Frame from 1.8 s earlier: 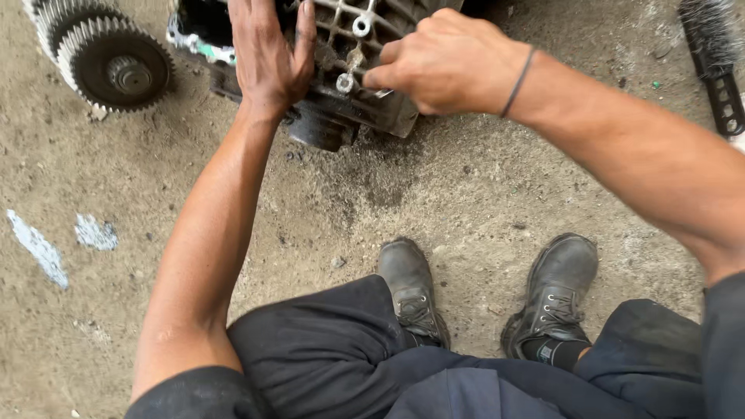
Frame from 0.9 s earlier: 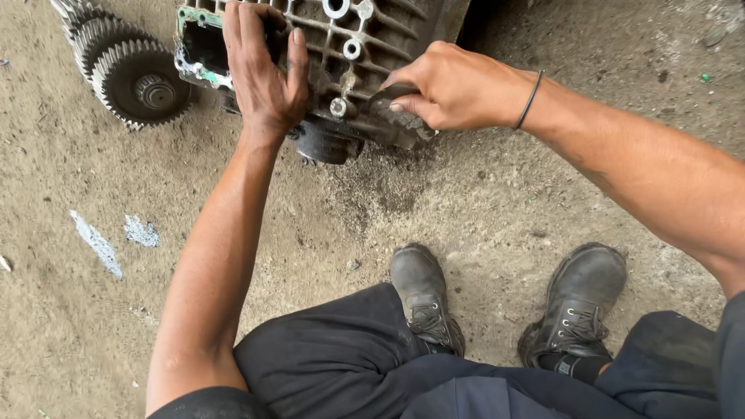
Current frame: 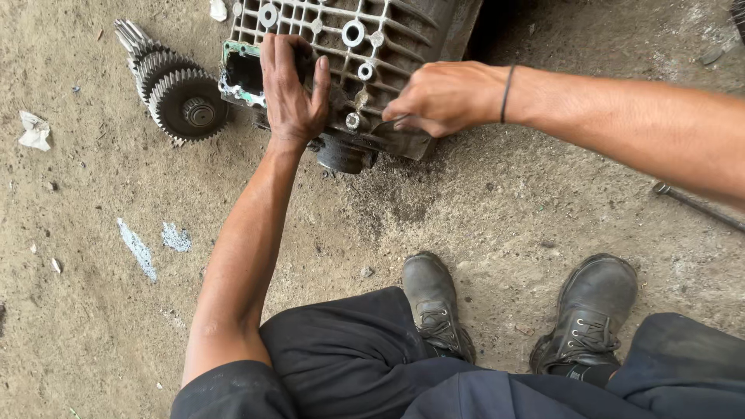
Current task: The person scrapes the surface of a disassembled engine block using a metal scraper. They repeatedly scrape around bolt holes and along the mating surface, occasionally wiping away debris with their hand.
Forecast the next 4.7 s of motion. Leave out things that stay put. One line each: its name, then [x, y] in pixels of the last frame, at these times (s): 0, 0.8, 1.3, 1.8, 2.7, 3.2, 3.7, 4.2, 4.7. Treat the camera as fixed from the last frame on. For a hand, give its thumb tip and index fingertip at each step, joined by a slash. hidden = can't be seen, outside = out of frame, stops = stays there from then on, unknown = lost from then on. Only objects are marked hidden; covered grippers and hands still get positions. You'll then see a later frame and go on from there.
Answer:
flat metal scraper blade: [398, 123] [406, 117] [410, 123] [413, 104] [408, 101] [397, 115] [399, 109] stops
left hand: [320, 56]/[304, 52] [323, 53]/[304, 44] [317, 44]/[298, 37] [317, 48]/[296, 28] [316, 44]/[290, 13] [318, 44]/[289, 12] [317, 46]/[289, 13] [320, 45]/[296, 25] [322, 46]/[289, 7]
right hand: [396, 124]/[393, 120] [397, 119]/[409, 123] [406, 121]/[405, 117] [409, 105]/[407, 106] [399, 107]/[399, 108] [396, 112]/[399, 113] [388, 119]/[388, 119] [399, 116]/[406, 116] [398, 110]/[407, 115]

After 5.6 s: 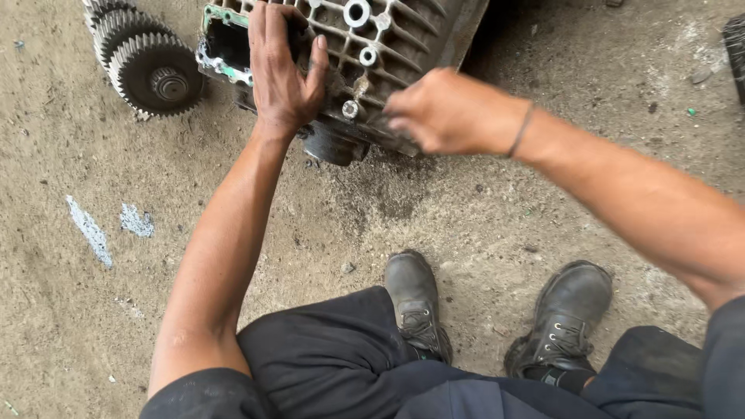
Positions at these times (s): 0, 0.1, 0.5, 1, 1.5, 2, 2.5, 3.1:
flat metal scraper blade: [398, 123] [411, 110] [398, 124] [403, 119] [392, 103] [389, 121] [390, 102] [447, 131]
left hand: [321, 36]/[299, 22] [321, 37]/[295, 10] [322, 34]/[300, 14] [311, 29]/[300, 20] [302, 27]/[300, 25] [300, 29]/[301, 27] [303, 32]/[302, 30] [302, 40]/[294, 35]
right hand: [402, 119]/[410, 123] [402, 115]/[410, 119] [399, 121]/[401, 124] [392, 118]/[390, 111] [393, 116]/[407, 114] [387, 115]/[398, 121] [392, 109]/[392, 107] [436, 117]/[428, 122]

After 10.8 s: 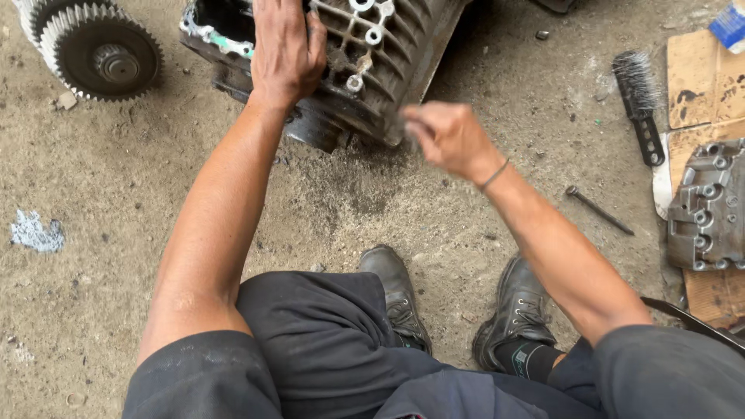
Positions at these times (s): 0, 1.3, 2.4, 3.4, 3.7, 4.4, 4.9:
flat metal scraper blade: [412, 132] [411, 154] [394, 136] [385, 136] [403, 144] [406, 144] [408, 150]
left hand: [311, 18]/outside [349, 44]/[324, 11] [352, 39]/[337, 12] [354, 36]/[338, 14] [347, 32]/[331, 16] [354, 38]/[337, 14] [357, 27]/[340, 10]
right hand: [412, 122]/[406, 116] [409, 141]/[405, 136] [404, 131]/[401, 124] [396, 125]/[393, 124] [411, 132]/[405, 131] [402, 125]/[396, 125] [410, 131]/[407, 129]

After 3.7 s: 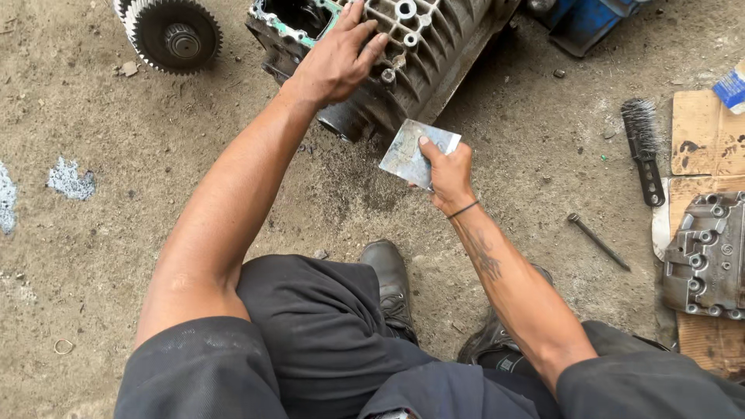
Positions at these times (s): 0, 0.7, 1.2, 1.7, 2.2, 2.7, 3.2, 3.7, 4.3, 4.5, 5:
flat metal scraper blade: [417, 154] [419, 154] [420, 160] [417, 137] [440, 85] [437, 67] [439, 52] [438, 68] [445, 67] [447, 76] [435, 84]
left hand: [382, 41]/[369, 24] [388, 48]/[375, 23] [392, 38]/[378, 20] [399, 44]/outside [390, 34]/outside [388, 35]/[378, 1] [388, 36]/[376, 0] [385, 31]/outside [387, 41]/[379, 6] [385, 41]/[379, 7] [385, 40]/[373, 0]
right hand: [426, 143]/[421, 142] [419, 136]/[413, 134] [425, 142]/[422, 140] [423, 116]/[424, 105] [445, 78]/[449, 65] [441, 57]/[442, 49] [442, 52]/[436, 42] [441, 59]/[435, 54] [453, 65]/[440, 56] [450, 69]/[440, 56] [439, 68]/[426, 51]

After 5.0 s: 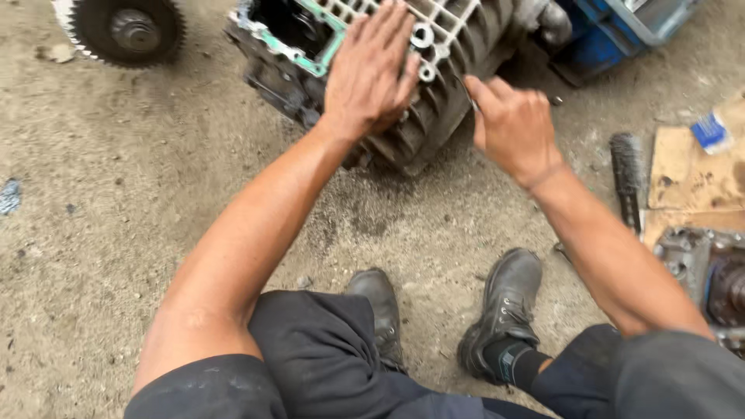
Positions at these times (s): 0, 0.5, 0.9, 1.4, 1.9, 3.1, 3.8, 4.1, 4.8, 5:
flat metal scraper blade: [473, 102] [470, 106] [468, 104] [472, 101] [464, 86] [511, 68] [468, 54] [474, 56] [487, 61] [483, 60]
left hand: [421, 45]/outside [422, 43]/outside [419, 43]/outside [419, 40]/outside [420, 45]/[409, 0] [425, 44]/outside [416, 49]/outside [416, 51]/outside [417, 58]/[417, 6] [419, 61]/[417, 7]
right hand: [478, 85]/[468, 65] [485, 94]/[470, 66] [476, 98]/[468, 63] [476, 95]/[464, 71] [469, 89]/[465, 71] [505, 61]/[493, 53] [485, 52]/[480, 48] [472, 48]/[474, 45] [490, 53]/[487, 38] [483, 56]/[482, 53]

